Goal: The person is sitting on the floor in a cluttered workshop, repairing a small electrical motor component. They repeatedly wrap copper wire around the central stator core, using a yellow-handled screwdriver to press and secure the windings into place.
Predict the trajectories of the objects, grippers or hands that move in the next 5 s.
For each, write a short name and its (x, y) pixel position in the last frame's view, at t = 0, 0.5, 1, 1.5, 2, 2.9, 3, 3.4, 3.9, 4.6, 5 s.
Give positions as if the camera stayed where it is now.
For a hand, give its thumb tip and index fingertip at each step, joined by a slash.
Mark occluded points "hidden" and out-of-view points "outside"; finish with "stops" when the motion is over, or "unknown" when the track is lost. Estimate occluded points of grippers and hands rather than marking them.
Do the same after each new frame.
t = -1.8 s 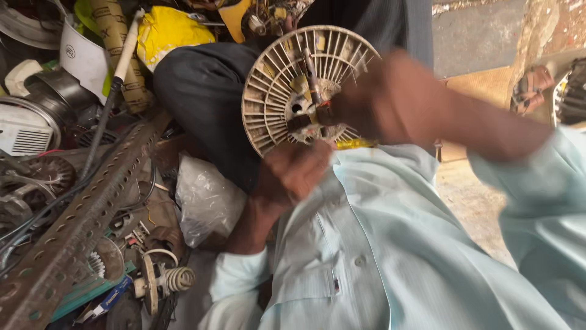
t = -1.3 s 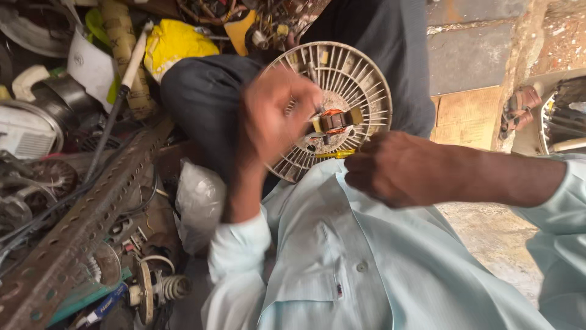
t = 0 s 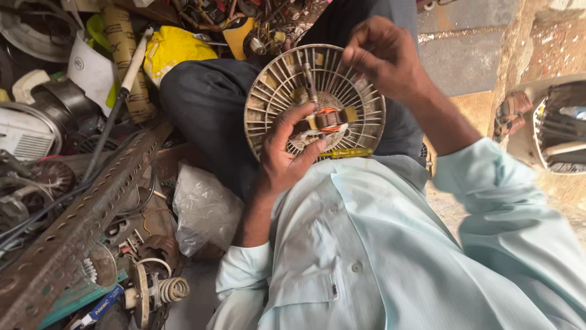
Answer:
motor stator with shaft and copper windings: (324, 120) (322, 118) (322, 116) (325, 109) (322, 115) (322, 115) (322, 115) (322, 115) (322, 115) (328, 137) (325, 143)
left hand: (315, 139)/(306, 109) (312, 136)/(292, 109) (314, 115)/(305, 104) (331, 125)/(319, 113) (319, 84)/(307, 85) (319, 82)/(309, 78) (322, 83)/(312, 79) (304, 100)/(306, 99) (311, 141)/(302, 132) (305, 155)/(310, 144) (307, 166)/(311, 157)
right hand: (345, 51)/(350, 50) (347, 94)/(331, 85) (328, 110)/(316, 108) (342, 86)/(334, 84) (339, 70)/(342, 62) (354, 83)/(347, 85) (354, 113)/(348, 106) (374, 170)/(358, 160) (313, 51)/(310, 42) (360, 151)/(359, 135) (353, 164)/(343, 146)

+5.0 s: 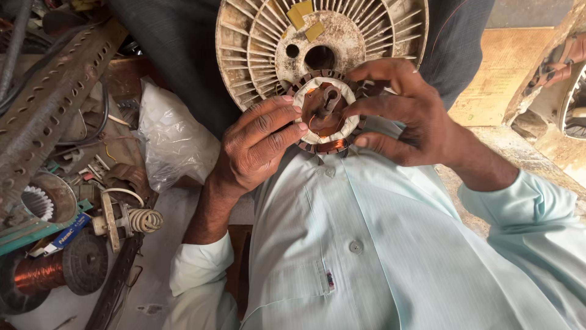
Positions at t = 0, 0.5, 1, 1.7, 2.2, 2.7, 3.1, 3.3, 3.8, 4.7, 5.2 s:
left hand: (298, 133)/(304, 126) (294, 139)/(306, 128) (325, 146)/(319, 145) (323, 150)/(322, 139) (326, 150)/(323, 137) (309, 153)/(317, 144) (315, 155)/(326, 147) (318, 156)/(327, 147) (319, 154)/(327, 144) (317, 157)/(322, 143) (321, 153)/(323, 146)
right hand: (357, 146)/(349, 118) (343, 146)/(334, 133) (352, 141)/(343, 125) (352, 126)/(355, 108) (350, 155)/(347, 129) (328, 160)/(328, 141) (328, 154)/(332, 135) (331, 156)/(330, 140) (347, 160)/(340, 141) (349, 150)/(332, 144) (349, 153)/(336, 145)

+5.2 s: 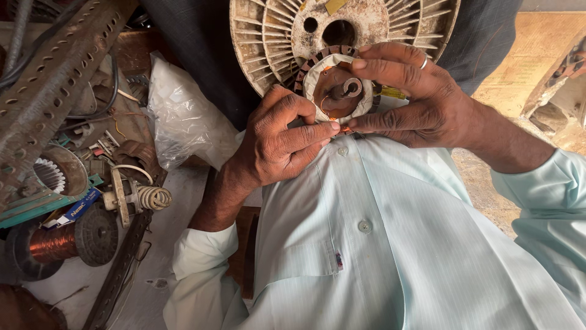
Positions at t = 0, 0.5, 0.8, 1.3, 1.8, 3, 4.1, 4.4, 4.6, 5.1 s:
motor stator with shaft and copper windings: (339, 90) (337, 88) (339, 92) (334, 91) (339, 91) (340, 89) (359, 41) (354, 45) (362, 46) (350, 45)
left hand: (334, 135)/(337, 127) (330, 138)/(334, 123) (321, 140)/(320, 119) (326, 133)/(326, 127) (329, 136)/(325, 129) (325, 130)/(334, 118) (316, 63)/(315, 29) (311, 74)/(297, 30) (338, 75)/(338, 57) (346, 73)/(335, 29)
right hand: (363, 136)/(351, 126) (362, 135)/(340, 129) (355, 141)/(330, 133) (357, 140)/(342, 115) (352, 144)/(334, 124) (361, 141)/(346, 116) (404, 34)/outside outside (469, 67)/(467, 18) outside

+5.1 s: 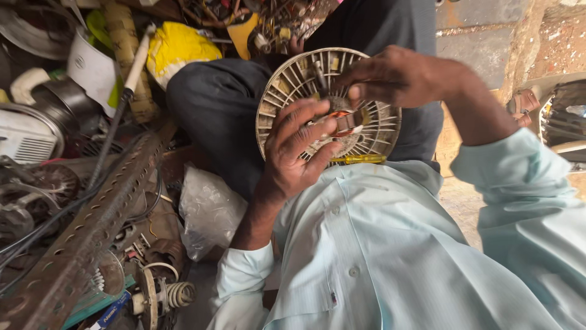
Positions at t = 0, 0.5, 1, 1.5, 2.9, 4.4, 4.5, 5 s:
motor stator with shaft and copper windings: (337, 124) (331, 113) (348, 110) (367, 106) (332, 114) stops
left hand: (339, 141)/(327, 117) (343, 141)/(309, 81) (367, 133)/(369, 116) (359, 120)/(356, 109) (325, 77)/(314, 77) (329, 89)/(325, 82) (326, 95)/(322, 85) (327, 135)/(323, 138)
right hand: (353, 95)/(335, 86) (369, 82)/(354, 66) (380, 99)/(383, 84) (364, 120)/(373, 104) (333, 36)/(336, 30) (383, 147)/(368, 145) (389, 171)/(376, 166) (323, 78)/(319, 72)

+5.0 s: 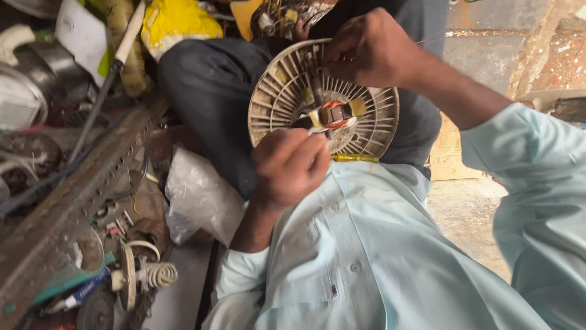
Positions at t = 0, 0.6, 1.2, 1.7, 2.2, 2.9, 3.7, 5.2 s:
left hand: (324, 136)/(319, 138) (340, 158)/(344, 150) (345, 147)/(345, 135) (339, 77)/(329, 70) (325, 132)/(320, 134) (337, 150)/(329, 146) (336, 141)/(330, 138) (336, 144)/(328, 140)
right hand: (328, 74)/(324, 67) (364, 133)/(354, 124) (378, 179)/(362, 166) (383, 145)/(373, 140) (331, 90)/(324, 87) (362, 107)/(331, 84) (331, 67)/(334, 58) (344, 77)/(335, 60)

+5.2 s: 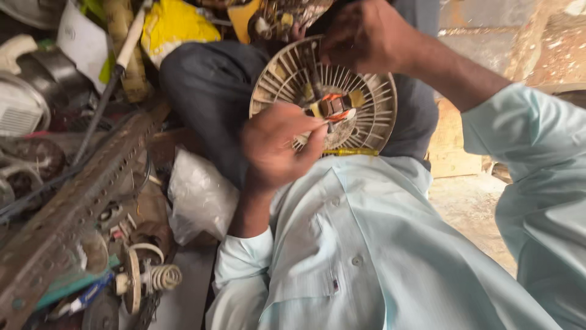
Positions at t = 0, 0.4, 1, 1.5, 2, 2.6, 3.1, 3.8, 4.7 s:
motor stator with shaft and copper windings: (331, 106) (331, 106) (331, 106) (331, 106) (331, 106) (331, 106) (331, 106) (331, 106) (341, 140)
left hand: (327, 135)/(320, 131) (319, 95)/(317, 93) (317, 80)/(310, 78) (341, 79)/(327, 71) (336, 110)/(322, 109) (331, 131)/(318, 130) (342, 156)/(346, 144) (343, 152)/(342, 144) (314, 156)/(329, 152)
right hand: (334, 71)/(324, 55) (383, 162)/(369, 153) (386, 161)/(380, 152) (386, 93)/(379, 79) (329, 58)/(323, 49) (325, 57)/(318, 51) (375, 132)/(353, 119) (357, 106)/(338, 95) (378, 132)/(374, 124)

